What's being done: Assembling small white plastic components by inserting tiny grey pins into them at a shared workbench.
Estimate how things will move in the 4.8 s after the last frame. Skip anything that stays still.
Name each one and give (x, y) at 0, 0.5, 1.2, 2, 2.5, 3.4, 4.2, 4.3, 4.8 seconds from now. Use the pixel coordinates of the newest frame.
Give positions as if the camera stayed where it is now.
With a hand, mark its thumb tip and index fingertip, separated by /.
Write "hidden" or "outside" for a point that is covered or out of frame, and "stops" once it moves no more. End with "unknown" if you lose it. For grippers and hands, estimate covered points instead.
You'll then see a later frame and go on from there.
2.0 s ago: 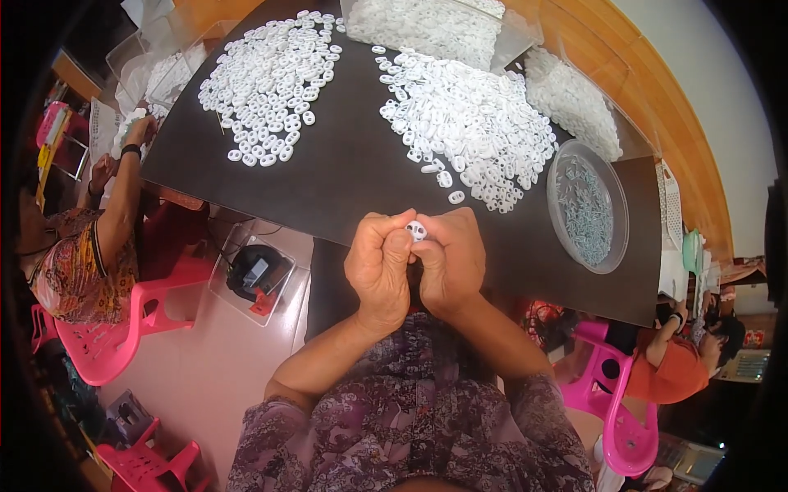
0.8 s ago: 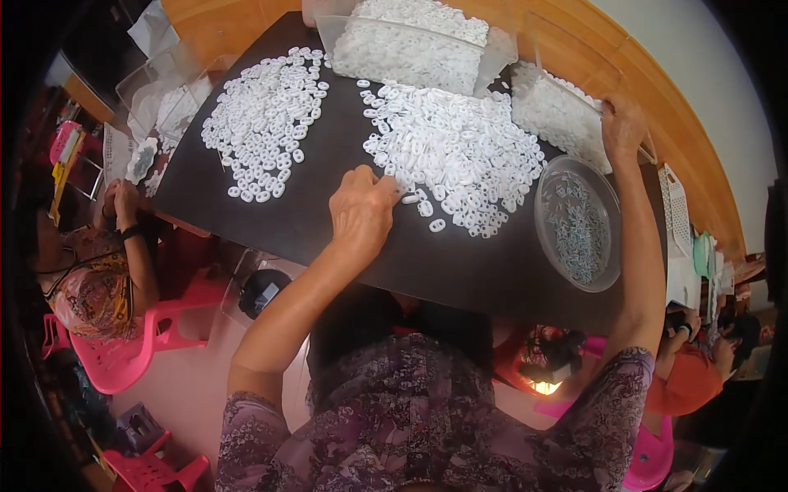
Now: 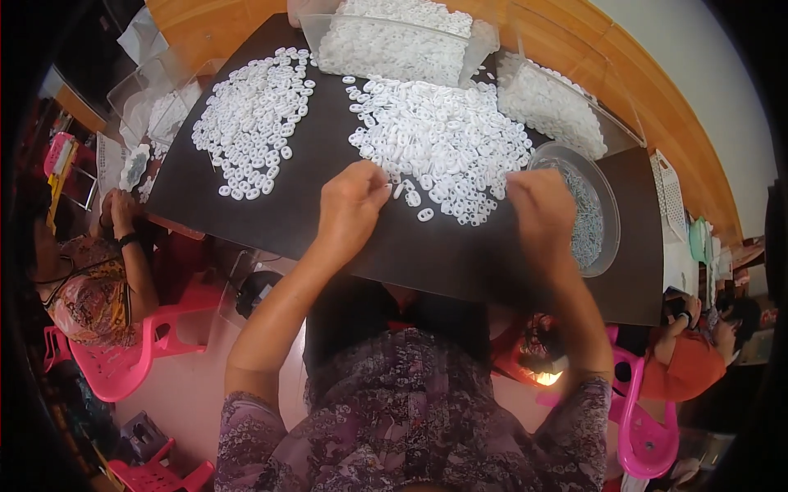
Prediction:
small white plastic insert: (388, 187) (395, 220) (405, 249) (415, 248) (413, 249) (396, 241) (393, 249) (392, 249) (379, 239)
tiny grey metal pin: hidden hidden hidden hidden hidden (412, 241) (400, 248) (398, 248) (385, 240)
left hand: (384, 190)/(383, 186) (397, 223)/(391, 213) (397, 238)/(397, 240) (413, 247)/(410, 246) (412, 249)/(407, 246) (396, 240)/(399, 237) (395, 251)/(398, 249) (395, 250)/(395, 246) (380, 243)/(384, 235)
right hand: (517, 184)/(515, 179) (408, 232)/(406, 221) (445, 250)/(442, 239) (546, 207)/(545, 201) (540, 210)/(543, 208) (427, 247)/(425, 237) (408, 255)/(409, 242) (407, 253)/(408, 241) (395, 243)/(395, 231)

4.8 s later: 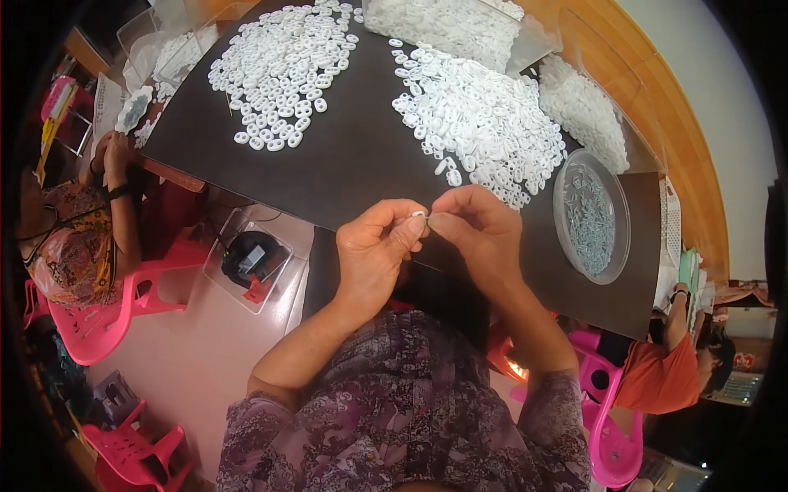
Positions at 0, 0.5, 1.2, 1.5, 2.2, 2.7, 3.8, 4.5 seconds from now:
small white plastic insert: (419, 215) (421, 218) (407, 204) (409, 205) (423, 217) (428, 225) (421, 217) (419, 208)
tiny grey metal pin: (427, 218) (434, 209) (443, 198) (441, 205) (436, 222) (436, 226) (428, 218) (430, 208)
left hand: (420, 219)/(424, 211) (420, 220)/(426, 214) (405, 203)/(411, 199) (406, 203)/(411, 201) (419, 215)/(425, 211) (428, 227)/(431, 222) (421, 218)/(426, 213) (418, 208)/(423, 205)
right hand: (436, 222)/(437, 209) (434, 217)/(435, 215) (478, 176)/(473, 164) (453, 198)/(451, 192) (448, 224)/(450, 211) (445, 231)/(446, 217) (442, 219)/(441, 210) (487, 199)/(479, 187)

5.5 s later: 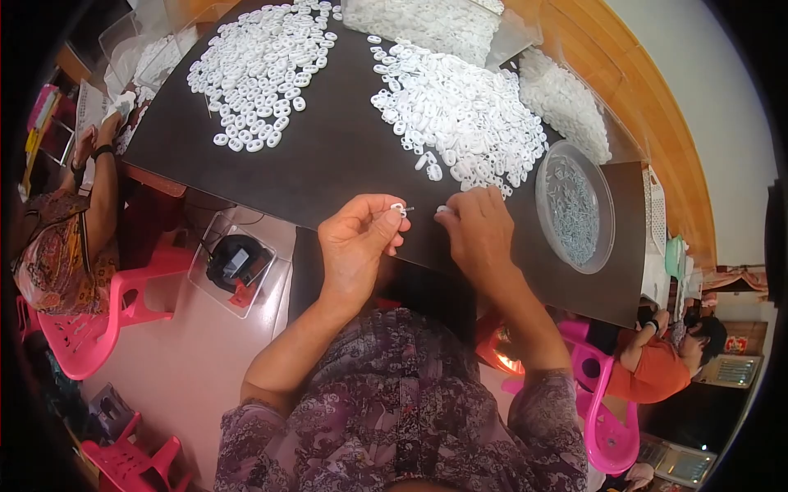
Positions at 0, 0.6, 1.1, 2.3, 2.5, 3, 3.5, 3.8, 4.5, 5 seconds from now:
small white plastic insert: (398, 210) (417, 213) (418, 218) (417, 224) (417, 223) (419, 227) (417, 226) (416, 225) (418, 219) (418, 227)
tiny grey metal pin: (409, 209) (427, 214) (429, 219) (424, 223) (425, 222) (427, 227) hidden hidden hidden hidden
white oval plastic shell: (442, 210) (437, 221) (446, 219) (433, 217) (433, 217) (435, 218) (424, 222) stops
left hand: (397, 209)/(401, 205) (414, 213)/(418, 207) (418, 222)/(420, 210) (420, 227)/(422, 217) (422, 228)/(422, 218) (422, 229)/(423, 220) (422, 228)/(421, 212) (419, 230)/(420, 206) (417, 225)/(420, 207) (412, 229)/(418, 207)
right hand: (445, 212)/(452, 204) (436, 229)/(437, 214) (453, 222)/(449, 204) (443, 220)/(437, 206) (443, 219)/(440, 206) (445, 219)/(443, 210) (438, 224)/(433, 215) (439, 224)/(431, 215) (429, 235)/(432, 210) (428, 235)/(428, 212)

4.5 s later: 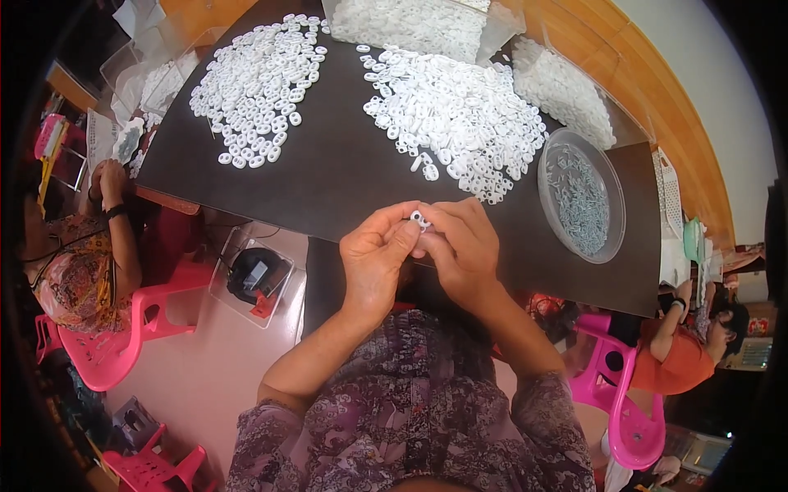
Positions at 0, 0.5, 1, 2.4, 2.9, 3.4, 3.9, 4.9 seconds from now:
white oval plastic shell: (422, 223) (419, 223) (414, 225) (471, 198) hidden hidden hidden hidden
left hand: (415, 225)/(418, 207) (410, 229)/(414, 207) (406, 230)/(408, 211) (403, 201)/(401, 185) (392, 165)/(401, 161) (416, 160)/(416, 155) (424, 154)/(425, 150) (426, 217)/(422, 214)
right hand: (429, 233)/(427, 209) (427, 234)/(424, 211) (420, 235)/(419, 215) (489, 199)/(491, 189) (609, 88)/(608, 77) (603, 84)/(605, 78) (564, 199)/(563, 192) (559, 195)/(563, 195)

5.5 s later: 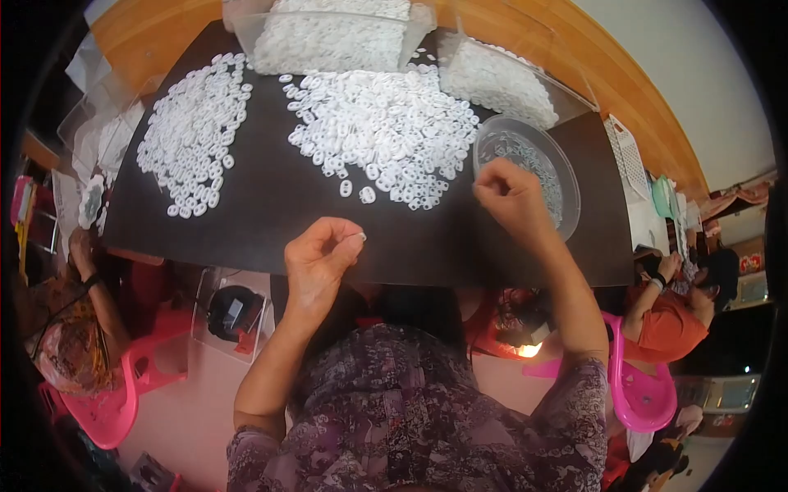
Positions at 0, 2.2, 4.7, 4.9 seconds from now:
small white plastic insert: (362, 236) (310, 185) (332, 232) (331, 233)
tiny grey metal pin: hidden (381, 207) (343, 231) (342, 232)
left hand: (362, 235)/(360, 233) (305, 186)/(307, 183) (330, 233)/(336, 226) (330, 236)/(336, 227)
right hand: (480, 189)/(484, 187) (393, 206)/(392, 202) (352, 230)/(349, 218) (348, 232)/(346, 219)

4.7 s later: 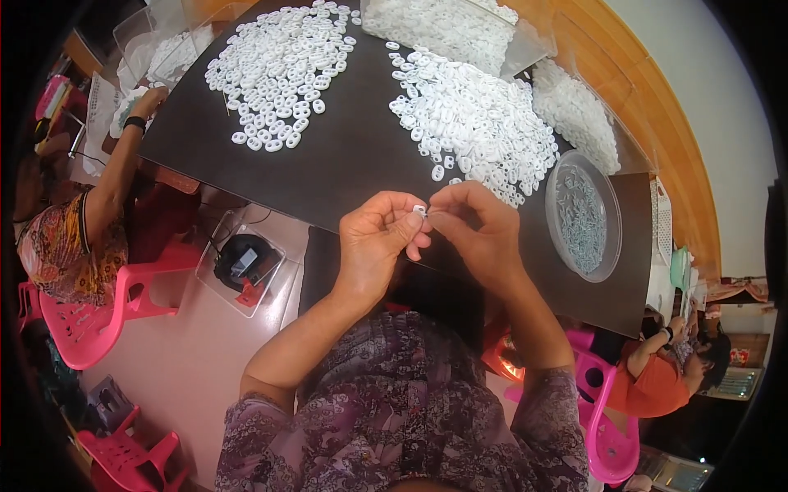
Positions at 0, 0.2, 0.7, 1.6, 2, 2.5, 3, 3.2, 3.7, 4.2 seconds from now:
small white plastic insert: (419, 212) (417, 212) (407, 209) hidden hidden (399, 198) (403, 199) (403, 199) (402, 200) (404, 206)
tiny grey metal pin: (428, 214) (427, 214) (416, 210) hidden hidden (411, 200) (415, 198) hidden hidden hidden
white oval plastic shell: (437, 172) (437, 172) (437, 172) (437, 172) (435, 169) (434, 166) (429, 190) (421, 194) (410, 196) (409, 200)
right hand: (438, 215)/(438, 203) (433, 216)/(434, 203) (429, 211)/(424, 202) (454, 175)/(449, 169) (435, 174)/(449, 176) (433, 179)/(441, 174) (439, 185)/(437, 173) (432, 188)/(432, 176) (422, 196)/(420, 185) (427, 202)/(421, 192)

